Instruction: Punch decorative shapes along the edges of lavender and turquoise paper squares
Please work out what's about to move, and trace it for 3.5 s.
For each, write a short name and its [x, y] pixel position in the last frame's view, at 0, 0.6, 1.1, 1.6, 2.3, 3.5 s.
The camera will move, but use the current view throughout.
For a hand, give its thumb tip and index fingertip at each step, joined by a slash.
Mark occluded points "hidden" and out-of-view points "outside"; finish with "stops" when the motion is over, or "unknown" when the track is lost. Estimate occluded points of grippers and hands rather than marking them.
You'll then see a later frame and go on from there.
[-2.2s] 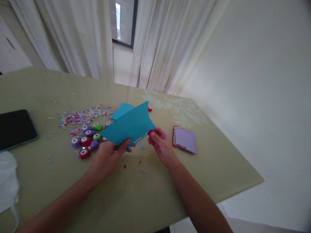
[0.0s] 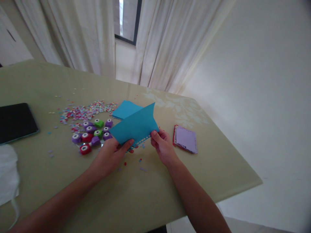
turquoise paper square: [136, 126] [125, 118] [123, 117] [147, 140] [125, 118] [133, 124]
red craft punch: [155, 133] [167, 130] [129, 148] [100, 146] stops
green craft punch: hidden [153, 126] [153, 126] [153, 128] [151, 130] [154, 133]
left hand: [135, 139]/[133, 146] [130, 135]/[130, 143] [129, 136]/[123, 151] [137, 144]/[133, 152] [127, 134]/[127, 142] [133, 139]/[130, 148]
right hand: [152, 131]/[153, 137] [166, 123]/[159, 128] [133, 151]/[128, 144] [152, 134]/[149, 129] [151, 131]/[151, 126] [155, 129]/[153, 135]

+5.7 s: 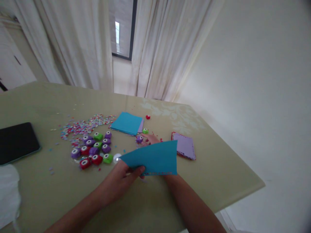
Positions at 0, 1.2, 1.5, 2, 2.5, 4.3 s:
turquoise paper square: [153, 159] [124, 131] [122, 130] [125, 132] [130, 135] [151, 164]
purple craft punch: [139, 139] [152, 138] [151, 138] [152, 138] [153, 139] [115, 152]
left hand: [143, 164]/[142, 172] [126, 146]/[127, 157] [126, 145]/[126, 157] [127, 146]/[126, 157] [129, 149]/[128, 161] [139, 167]/[140, 169]

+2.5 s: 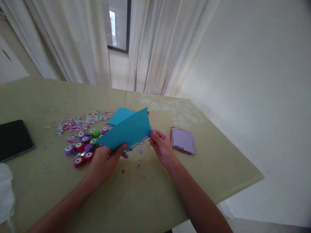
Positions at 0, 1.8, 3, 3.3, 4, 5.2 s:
turquoise paper square: [128, 131] [150, 160] [118, 124] [119, 123] [111, 125] [112, 121]
purple craft punch: [151, 134] [112, 148] stops
green craft punch: [143, 127] [143, 127] [143, 127] [140, 136] [127, 144] [126, 144]
left hand: [127, 145]/[126, 157] [138, 163]/[139, 165] [114, 135]/[108, 143] [112, 134]/[110, 140] [120, 134]/[121, 135] [120, 134]/[122, 137]
right hand: [152, 132]/[149, 134] [142, 131]/[142, 122] [143, 127]/[140, 123] [138, 139]/[137, 131] [126, 146]/[126, 142] [123, 143]/[127, 147]

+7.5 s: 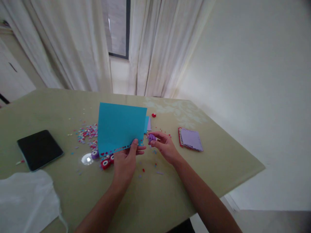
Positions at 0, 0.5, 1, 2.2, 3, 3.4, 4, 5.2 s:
turquoise paper square: [121, 127] [128, 127] [132, 128] [132, 130] [133, 130] [127, 128] [124, 125] [116, 127]
purple craft punch: [152, 138] [153, 140] [153, 142] [150, 144] [149, 145] [154, 138] [146, 143] hidden
left hand: [140, 138]/[141, 145] [144, 140]/[142, 146] [147, 143]/[144, 148] [146, 144]/[144, 147] [147, 144]/[144, 145] [144, 141]/[139, 140] [141, 139]/[137, 140] [136, 138]/[134, 146]
right hand: [149, 143]/[148, 135] [150, 143]/[148, 138] [151, 143]/[149, 141] [149, 143]/[148, 145] [148, 142]/[148, 146] [154, 135]/[152, 137] [141, 146]/[142, 142] [147, 135]/[144, 136]

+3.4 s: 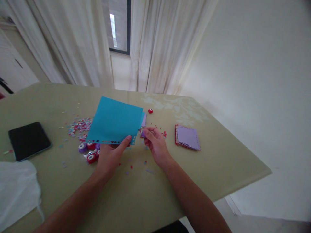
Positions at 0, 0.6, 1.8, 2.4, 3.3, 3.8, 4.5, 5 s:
turquoise paper square: [116, 122] [111, 118] [102, 120] [108, 122] [109, 123] [118, 122] [121, 123] [122, 123]
green craft punch: hidden hidden [139, 132] [135, 133] [136, 133] [136, 135] [135, 138] [134, 139]
purple craft punch: [144, 133] [138, 139] hidden hidden hidden hidden hidden hidden
left hand: [132, 136]/[129, 135] [128, 133]/[126, 135] [123, 132]/[122, 140] [126, 135]/[125, 145] [127, 135]/[125, 144] [130, 138]/[129, 145] [133, 137]/[131, 141] [133, 138]/[131, 140]
right hand: [144, 130]/[143, 132] [132, 141]/[135, 137] [135, 130]/[134, 130] [135, 132]/[135, 130] [135, 134]/[136, 129] [132, 137]/[135, 137] [131, 135]/[136, 142] [131, 134]/[138, 143]

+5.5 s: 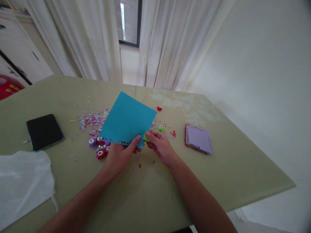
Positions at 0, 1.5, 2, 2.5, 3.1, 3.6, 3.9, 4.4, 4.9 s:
turquoise paper square: [128, 120] [139, 129] [117, 118] [118, 118] [118, 122] [127, 122] stops
purple craft punch: hidden hidden [149, 128] [146, 131] [145, 131] [146, 133] [146, 137] stops
left hand: [142, 136]/[139, 142] [145, 141]/[143, 160] [137, 133]/[137, 139] [137, 133]/[135, 140] [138, 135]/[136, 146] [142, 138]/[139, 147] [143, 139]/[142, 144] stops
right hand: [145, 132]/[147, 138] [137, 147]/[136, 148] [149, 128]/[146, 123] [144, 134]/[143, 125] [143, 135]/[143, 127] [143, 134]/[146, 132] [144, 132]/[148, 137] stops

